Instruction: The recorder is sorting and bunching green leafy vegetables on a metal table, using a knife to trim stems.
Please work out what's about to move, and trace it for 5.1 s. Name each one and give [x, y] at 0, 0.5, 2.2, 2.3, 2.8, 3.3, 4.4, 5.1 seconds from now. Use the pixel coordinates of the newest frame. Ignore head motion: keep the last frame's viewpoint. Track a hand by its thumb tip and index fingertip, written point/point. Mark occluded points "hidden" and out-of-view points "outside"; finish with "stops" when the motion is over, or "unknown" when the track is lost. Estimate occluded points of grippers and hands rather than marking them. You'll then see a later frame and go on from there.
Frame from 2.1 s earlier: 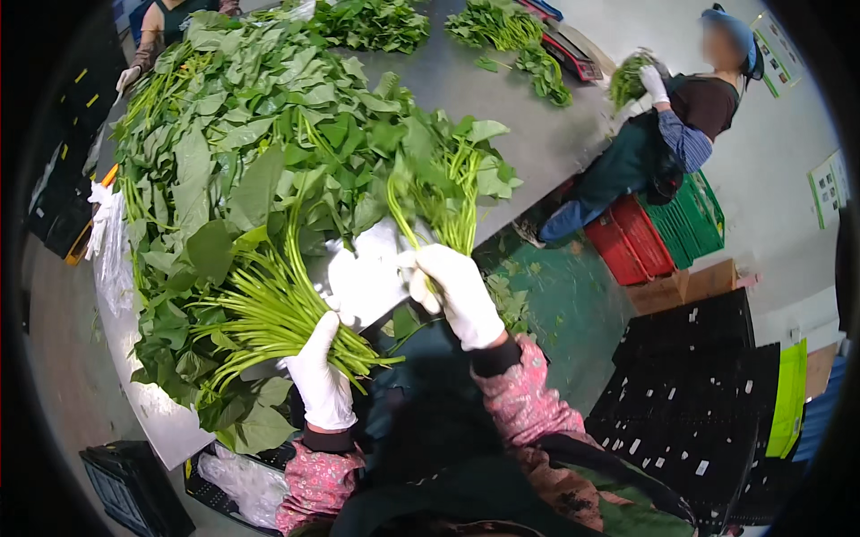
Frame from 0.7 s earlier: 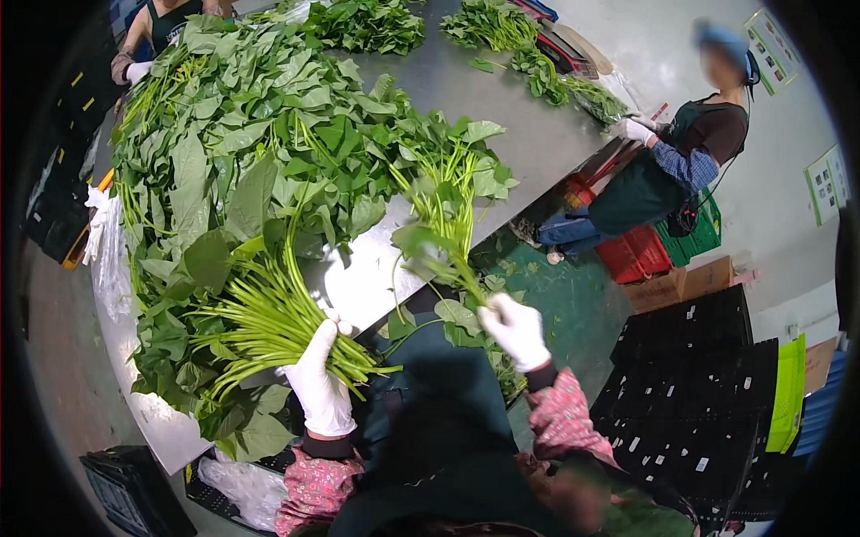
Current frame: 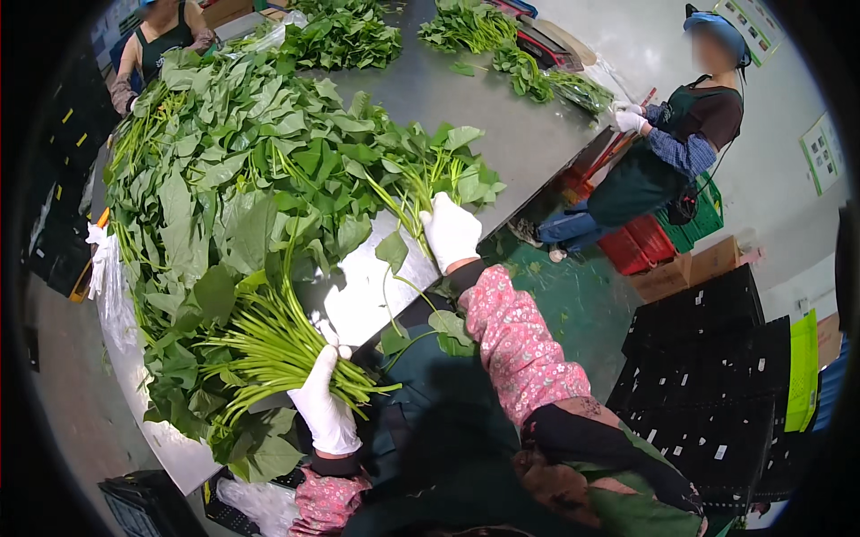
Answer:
large bunch of leafy greens: [269, 346] [271, 346] [248, 338] [248, 335] [288, 330] [292, 329] [281, 338] [313, 339]
left hand: [328, 347]/[313, 331] [329, 347]/[311, 330] [314, 347]/[300, 326] [314, 343]/[301, 322] [345, 346]/[323, 320] [350, 335]/[335, 313] [347, 345]/[323, 320] [372, 359]/[341, 329]
right hand: [420, 214]/[437, 206] [447, 192]/[442, 199] [509, 275]/[512, 259] [490, 267]/[488, 255] [431, 220]/[435, 222] [418, 287]/[417, 287] [515, 288]/[501, 281] [376, 411]/[359, 355]

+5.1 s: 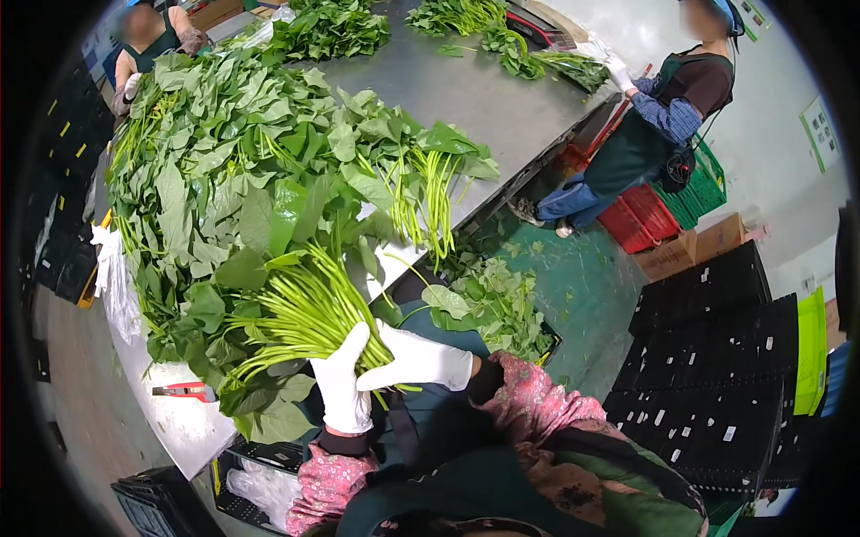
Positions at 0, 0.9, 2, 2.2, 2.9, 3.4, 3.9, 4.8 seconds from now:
large bunch of leafy greens: [302, 311] [290, 337] [258, 498] [257, 475] [435, 380] [462, 363] [455, 351] [478, 379]
red utility knife: [185, 391] [185, 391] [194, 397] [246, 326] [507, 324] [519, 328] [509, 370] [497, 355]
left hand: [359, 329]/[330, 302] [361, 405]/[374, 367] [241, 470]/[231, 444] [243, 442]/[239, 413] [483, 346]/[487, 337] [497, 346]/[510, 333] [493, 331]/[500, 320] [518, 359]/[525, 341]
right hand: [363, 383]/[350, 328] [359, 391]/[349, 362] [215, 384]/[190, 362] [263, 353]/[244, 324] [496, 333]/[499, 311] [511, 333]/[511, 326] [509, 365]/[510, 372] [502, 364]/[505, 359]

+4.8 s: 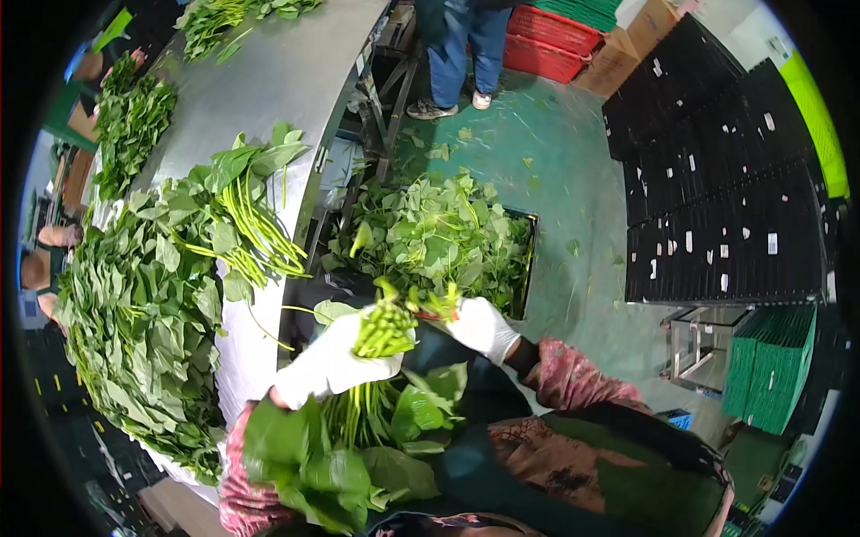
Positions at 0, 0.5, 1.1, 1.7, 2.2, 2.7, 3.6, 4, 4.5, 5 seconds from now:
large bunch of leafy greens: [360, 409] [340, 376] [251, 534] [178, 467] [165, 329] [274, 131] [181, 93] [168, 112] stops
red utility knife: [433, 313] [427, 315] [246, 373] [236, 380] [229, 384] [229, 384] [229, 384] [229, 384] [218, 363] [243, 447]
left hand: [396, 361]/[407, 324] [381, 338]/[375, 304] [215, 516]/[191, 504] [264, 483]/[266, 489] [271, 386]/[293, 356] [307, 341]/[295, 300] [311, 330]/[294, 297] [305, 320]/[285, 287] [237, 390]/[214, 381] [260, 466]/[241, 460]
right hand: [442, 321]/[445, 312] [423, 323]/[412, 288] [263, 368]/[253, 354] [229, 442]/[248, 466] [258, 305]/[237, 329] [323, 199]/[317, 168] [219, 83]/[227, 52] [316, 205]/[311, 215] [280, 274]/[278, 275] [266, 274]/[282, 254]

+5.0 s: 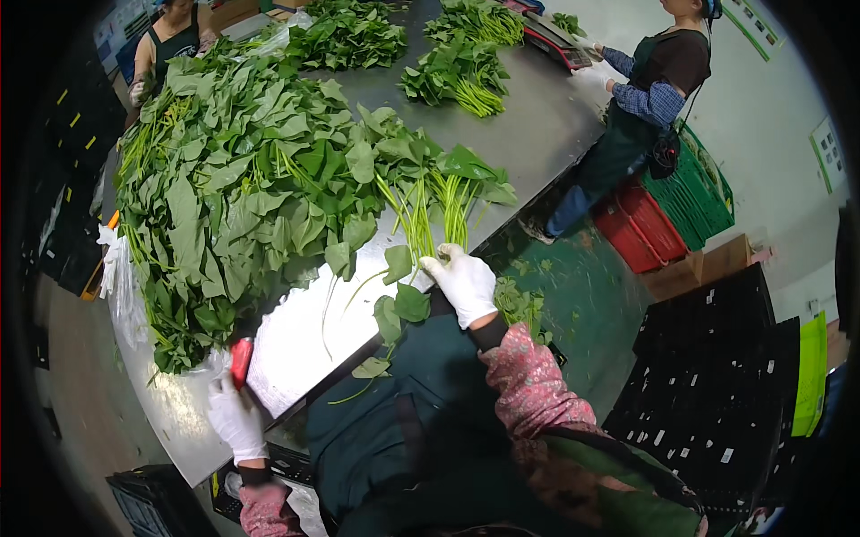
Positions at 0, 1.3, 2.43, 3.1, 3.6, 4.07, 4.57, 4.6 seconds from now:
red utility knife: [241, 362] [234, 379] stops
small bunch of leafy greens: hidden [450, 193] [430, 228] [372, 277] [363, 275] [405, 264] [417, 264] [413, 264]
left hand: [240, 392]/[225, 371] [404, 365]/[405, 358] [370, 286]/[357, 265] [400, 300]/[400, 290] [398, 310]/[402, 301] [430, 310]/[440, 300] [455, 325]/[458, 322] [453, 326]/[455, 323]
right hand: [428, 259]/[444, 256] [455, 223]/[452, 223] [444, 313]/[447, 296] [460, 297]/[462, 282] [458, 311]/[463, 298] [454, 329]/[445, 327] [493, 299]/[482, 295] [495, 297]/[485, 293]

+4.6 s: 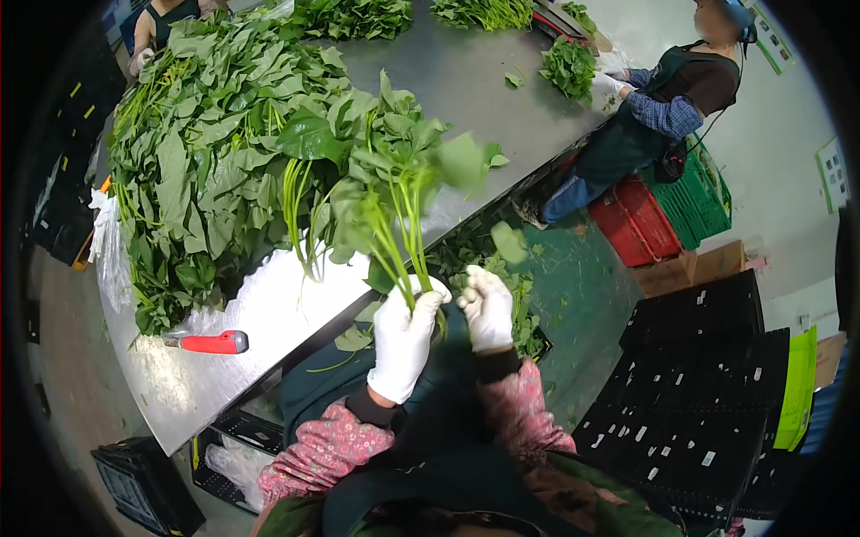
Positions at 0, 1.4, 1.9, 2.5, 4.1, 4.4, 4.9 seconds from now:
small bunch of leafy greens: [396, 228] [274, 233] [133, 308] [235, 251] [297, 217] [350, 231] [298, 251]
left hand: [434, 295]/[436, 292] [307, 285]/[325, 275] [165, 327]/[190, 334] [288, 277]/[309, 267] [362, 272]/[373, 265] [387, 284]/[390, 276] [389, 288]/[386, 283]
right hand: [481, 272]/[471, 267] [394, 314]/[390, 313] [371, 278]/[370, 269] [342, 306]/[340, 302] [468, 269]/[451, 269] [440, 278]/[428, 268] [470, 283]/[448, 280]

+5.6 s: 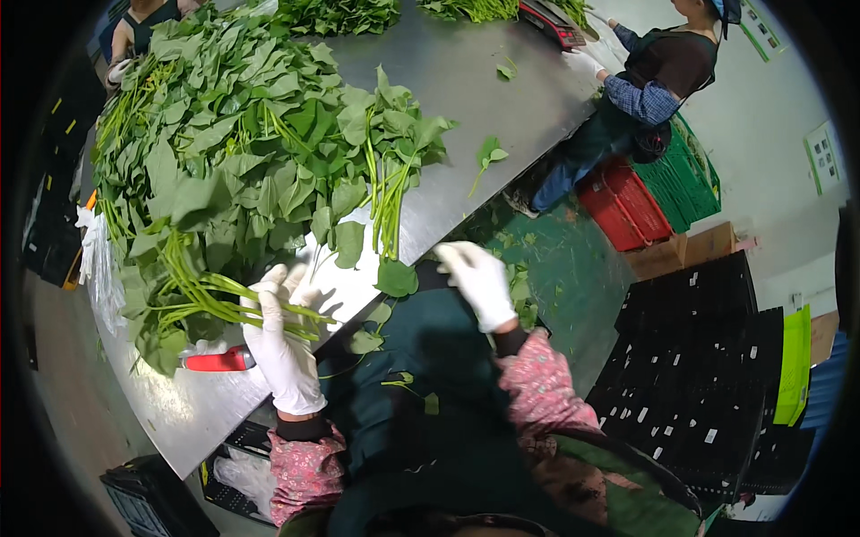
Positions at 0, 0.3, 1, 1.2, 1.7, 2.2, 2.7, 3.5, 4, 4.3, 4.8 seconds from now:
small bunch of leafy greens: [202, 282] [236, 282] [333, 202] [327, 204] [352, 218] [361, 225] [364, 235] [381, 233] [407, 228] [440, 253] [401, 243]
handful of leafy stems: [392, 188] [406, 184] [444, 165] [434, 174] [426, 214] [427, 225] [432, 226] hidden hidden hidden hidden
left hand: [261, 290]/[273, 280] [293, 298]/[298, 281] [384, 221]/[379, 202] [367, 225]/[369, 207] [403, 259]/[410, 254] [404, 264]/[406, 265] [396, 265]/[402, 270] [408, 268]/[400, 264] [428, 276]/[427, 266] [463, 315]/[457, 291] [415, 295]/[431, 276]
right hand: [445, 253]/[447, 251] [412, 234]/[411, 238] [487, 215]/[489, 207] [472, 225]/[468, 237] [431, 282]/[427, 294] [435, 273]/[436, 274] [426, 299]/[436, 298] [415, 286]/[414, 290] [533, 289]/[517, 287] [462, 303]/[458, 313] [570, 293]/[557, 292]

